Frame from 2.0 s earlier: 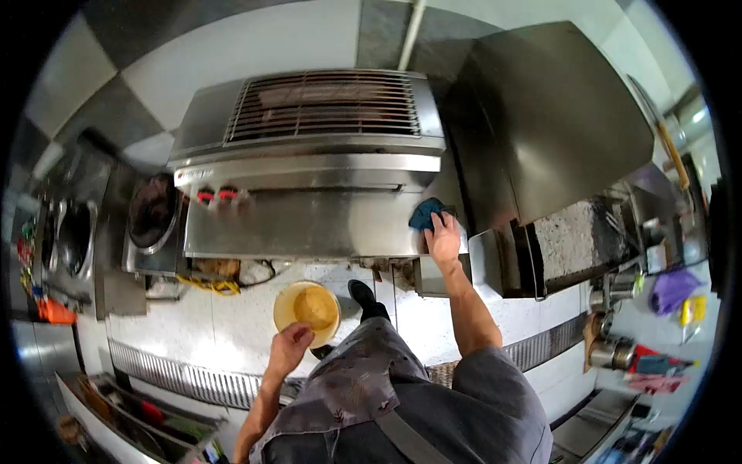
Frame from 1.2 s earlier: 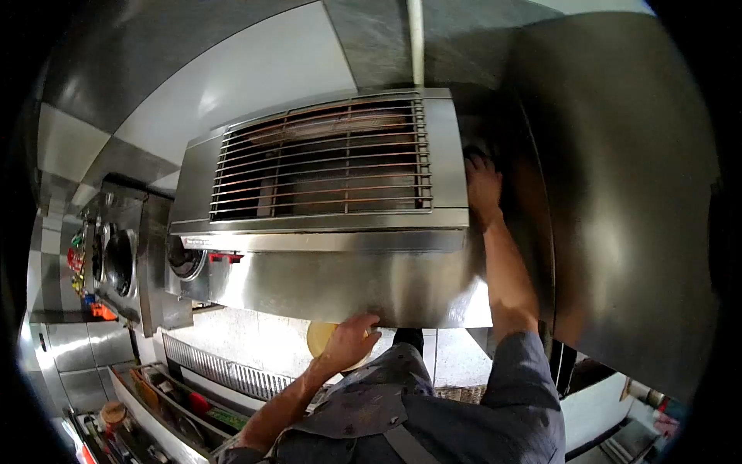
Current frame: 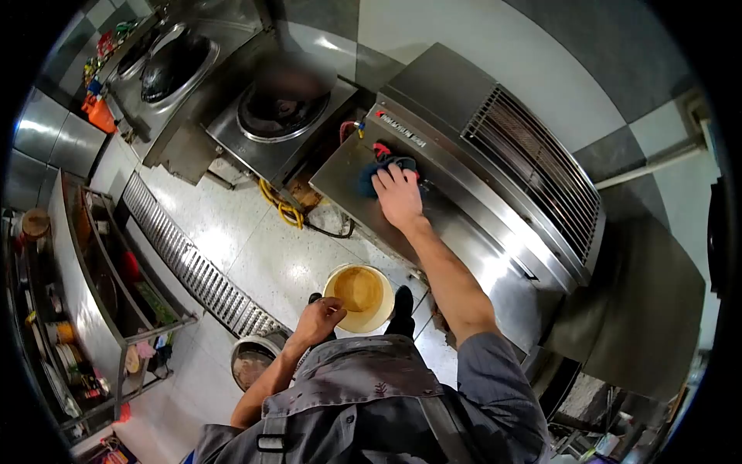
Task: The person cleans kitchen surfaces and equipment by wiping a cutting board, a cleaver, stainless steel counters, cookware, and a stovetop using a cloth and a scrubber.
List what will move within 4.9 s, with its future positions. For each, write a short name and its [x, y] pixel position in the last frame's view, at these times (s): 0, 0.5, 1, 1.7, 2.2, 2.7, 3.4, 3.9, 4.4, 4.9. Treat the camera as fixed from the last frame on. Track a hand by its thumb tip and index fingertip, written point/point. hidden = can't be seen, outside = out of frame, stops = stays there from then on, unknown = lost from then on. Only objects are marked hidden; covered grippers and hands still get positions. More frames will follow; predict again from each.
dark teal cloth: [380, 175] [462, 228] [355, 184] [373, 198] [420, 195] [401, 225] [271, 157] [207, 111] [239, 134] [340, 98]
left hand: [343, 312]/[340, 305] [337, 307]/[334, 299] [341, 326]/[338, 318] [304, 317]/[304, 309] [257, 342]/[257, 340] [249, 328]/[248, 322] [168, 267]/[169, 267] [174, 252]/[176, 253] [188, 182]/[191, 185] [190, 185]/[193, 188]
right hand: [382, 191]/[376, 177] [465, 244]/[472, 228] [346, 199]/[343, 186] [372, 223]/[372, 199] [419, 207]/[432, 189] [396, 238]/[406, 222] [267, 158]/[274, 149] [208, 116]/[205, 108] [244, 131]/[245, 125] [344, 89]/[347, 87]

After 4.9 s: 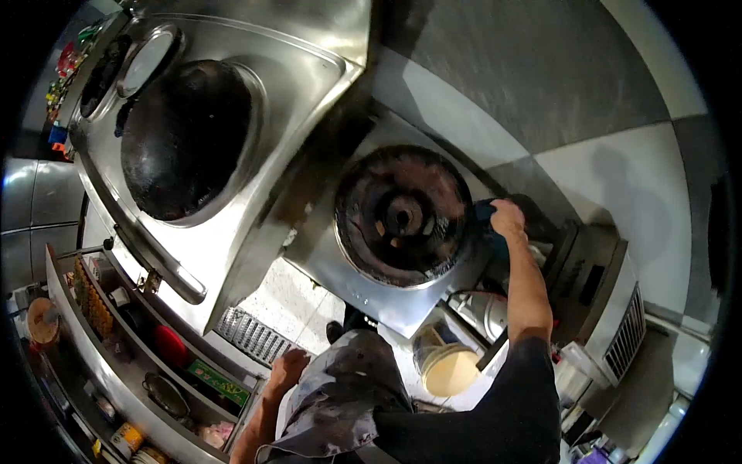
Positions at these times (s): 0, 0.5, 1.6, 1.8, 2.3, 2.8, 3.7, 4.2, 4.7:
dark teal cloth: [488, 223] [364, 55] [159, 94] hidden [243, 23] outside outside outside [344, 19]
left hand: [307, 362]/[305, 356] [299, 351]/[297, 344] [138, 346]/[139, 342] [110, 314]/[113, 310] [86, 238]/[88, 235] [80, 222]/[82, 224] [96, 97]/[98, 97] [101, 95]/[103, 95] [103, 106]/[106, 108]
right hand: [497, 215]/[494, 203] [391, 63]/[366, 38] [131, 61]/[180, 45] unknown

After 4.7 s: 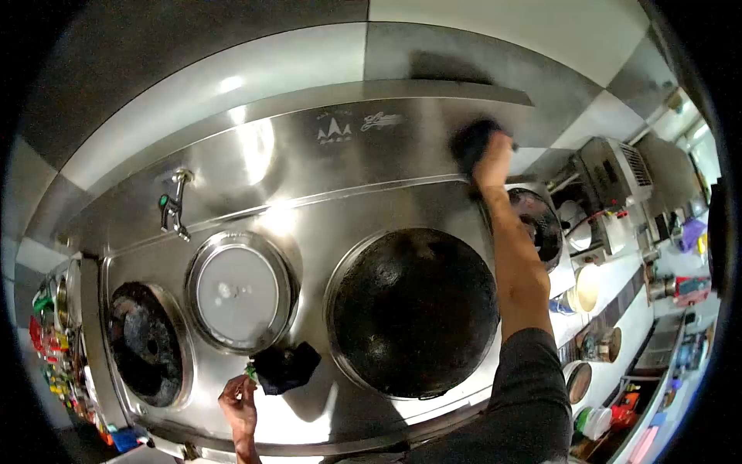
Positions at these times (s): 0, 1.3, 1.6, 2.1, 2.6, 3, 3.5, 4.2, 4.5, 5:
dark teal cloth: [477, 146] [118, 166] [115, 178] [59, 245] [119, 213] [87, 252] [195, 236] [115, 262] [101, 297] [119, 403]
left hand: [247, 379]/[249, 379] [159, 451]/[163, 450] [154, 433]/[158, 431] [136, 411]/[138, 408] [136, 405]/[140, 403] [135, 405]/[139, 405] [136, 402]/[138, 401] [138, 419]/[141, 417] [137, 430]/[139, 428] [134, 441]/[136, 439]
right hand: [490, 155]/[492, 139] [113, 154]/[115, 134] [114, 172]/[108, 162] [63, 246]/[58, 246] [125, 223]/[123, 220] [92, 252]/[86, 251] [202, 234]/[197, 230] [109, 254]/[113, 240] [100, 309]/[102, 304] [122, 412]/[123, 410]

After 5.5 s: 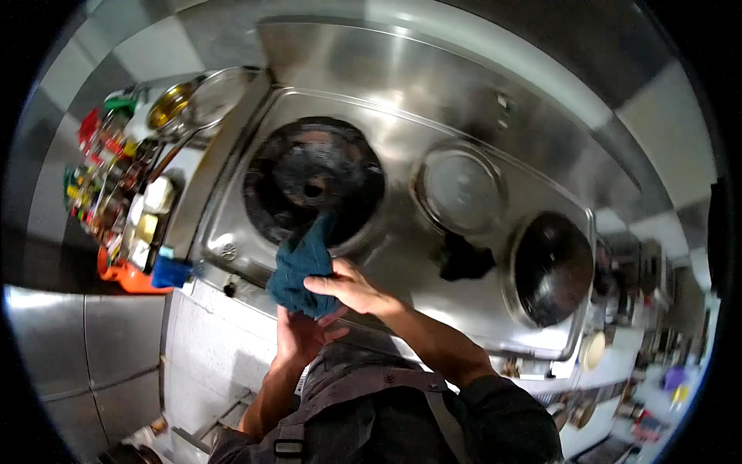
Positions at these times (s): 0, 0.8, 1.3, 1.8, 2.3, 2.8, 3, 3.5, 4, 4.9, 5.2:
dark teal cloth: [304, 271] [411, 359] [254, 372] [163, 365] [125, 315] [108, 173] [143, 158] [167, 157] [196, 166] [213, 190] [202, 189]
left hand: [281, 295]/[322, 287] [389, 346]/[387, 329] [228, 367]/[234, 355] [146, 355]/[151, 344] [121, 321]/[134, 312] [103, 300]/[104, 292] [109, 300]/[110, 295] [117, 281]/[119, 277] [114, 277]/[117, 272] [115, 292]/[116, 286] [115, 294]/[118, 288]
right hand: [307, 282]/[295, 273] [415, 363]/[410, 349] [261, 365]/[252, 344] [153, 357]/[144, 323] [130, 323]/[121, 306] [109, 176]/[104, 162] [142, 160]/[141, 150] [169, 163]/[164, 159] [196, 172]/[197, 161] [210, 196]/[216, 179] [200, 183]/[205, 175]

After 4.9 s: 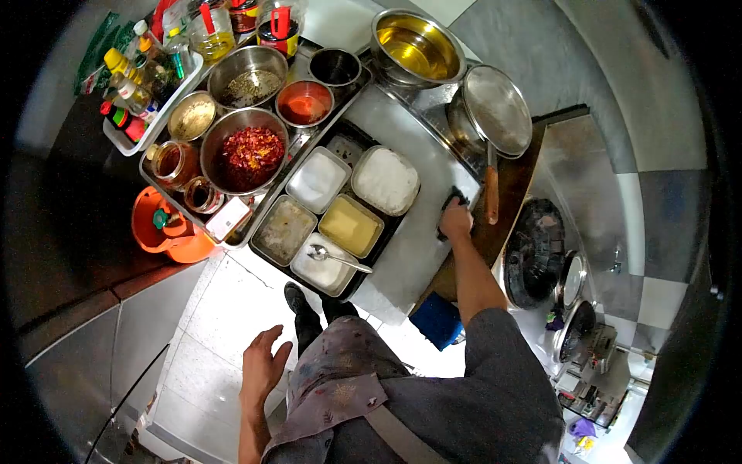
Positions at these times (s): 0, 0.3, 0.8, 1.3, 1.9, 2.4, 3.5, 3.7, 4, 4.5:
dark teal cloth: [451, 211] [450, 211] [434, 207] [400, 282] [390, 356] [490, 403] [564, 357] [572, 366] [563, 376] [548, 384]
left hand: [289, 346]/[280, 329] [289, 349]/[281, 331] [305, 360]/[298, 340] [298, 385]/[291, 368] [366, 398]/[362, 381] [485, 401]/[488, 387] [556, 340]/[555, 342] [561, 355]/[559, 352] [552, 366]/[551, 359] [538, 379]/[531, 376]
right hand: [446, 217]/[460, 201] [461, 207]/[456, 192] [426, 223]/[423, 193] [391, 281]/[387, 270] [383, 351]/[378, 348] [485, 400]/[489, 392] [571, 331]/[571, 326] [552, 319]/[559, 314] [551, 323]/[555, 314] [546, 340]/[553, 325]

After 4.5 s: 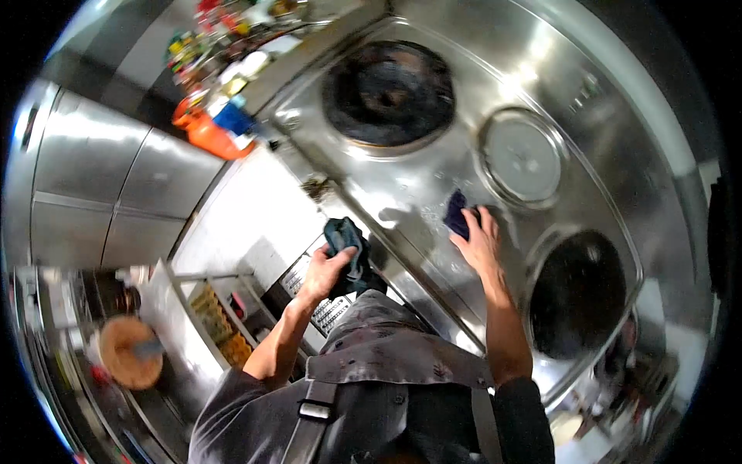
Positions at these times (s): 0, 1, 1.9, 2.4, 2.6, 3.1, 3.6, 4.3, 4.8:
dark teal cloth: [349, 254] [198, 368] [198, 368] [198, 368] [198, 368] hidden hidden hidden hidden
purple cloth with green scrubber: [460, 216] [457, 215] [465, 233] [464, 225] [465, 221] [447, 230] [381, 241] [388, 243] [391, 242]
round steel pot: [522, 158] [522, 158] [522, 158] [522, 158] [522, 158] [522, 158] [523, 157] [531, 146] [534, 141]
left hand: [352, 251]/[353, 250] [207, 331]/[190, 330] [470, 211]/[479, 221] [478, 212]/[478, 225] [469, 200]/[485, 204] [442, 206]/[460, 215] [377, 226]/[390, 230] [384, 222]/[394, 227] [388, 223]/[397, 228]
right hand: [454, 238]/[466, 210] [457, 235]/[464, 209] [454, 223]/[460, 214] [463, 190]/[468, 197] [466, 184]/[470, 193] [520, 209]/[511, 213] [533, 201]/[524, 201] [557, 176]/[552, 183] [576, 156]/[565, 162]

